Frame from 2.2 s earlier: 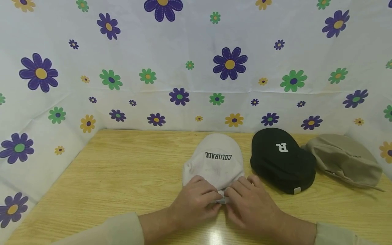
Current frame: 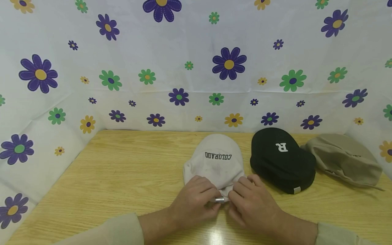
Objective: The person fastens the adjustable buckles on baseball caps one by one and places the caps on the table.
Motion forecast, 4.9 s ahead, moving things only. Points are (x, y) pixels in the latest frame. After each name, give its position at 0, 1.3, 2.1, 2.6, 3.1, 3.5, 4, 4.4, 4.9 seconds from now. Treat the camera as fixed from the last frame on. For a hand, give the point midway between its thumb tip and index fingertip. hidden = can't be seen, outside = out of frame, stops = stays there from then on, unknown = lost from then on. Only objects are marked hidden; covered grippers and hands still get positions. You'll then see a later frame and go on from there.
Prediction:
left hand: (212, 194) (212, 195) (212, 196) (214, 197) (212, 194) (209, 193) (208, 188) (208, 184) (212, 184)
right hand: (226, 196) (216, 195) (219, 194) (222, 195) (224, 193) stops

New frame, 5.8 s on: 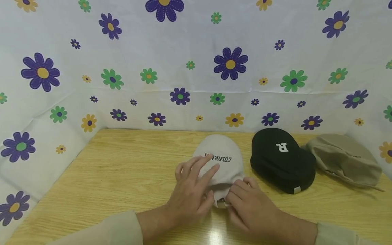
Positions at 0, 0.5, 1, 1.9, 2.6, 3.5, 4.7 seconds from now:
left hand: (208, 175) (212, 195) (212, 192) (212, 191) (211, 188) (211, 194) (213, 194)
right hand: (221, 198) (222, 193) (220, 192) (222, 191) (227, 189) (216, 190) (219, 189)

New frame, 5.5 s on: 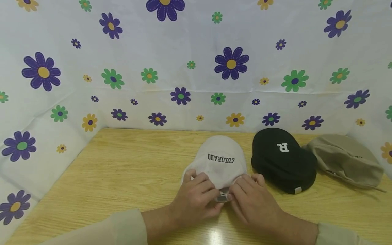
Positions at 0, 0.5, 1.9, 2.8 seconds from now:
white COLORADO baseball cap: (217, 166) (217, 167) (220, 157) (223, 157)

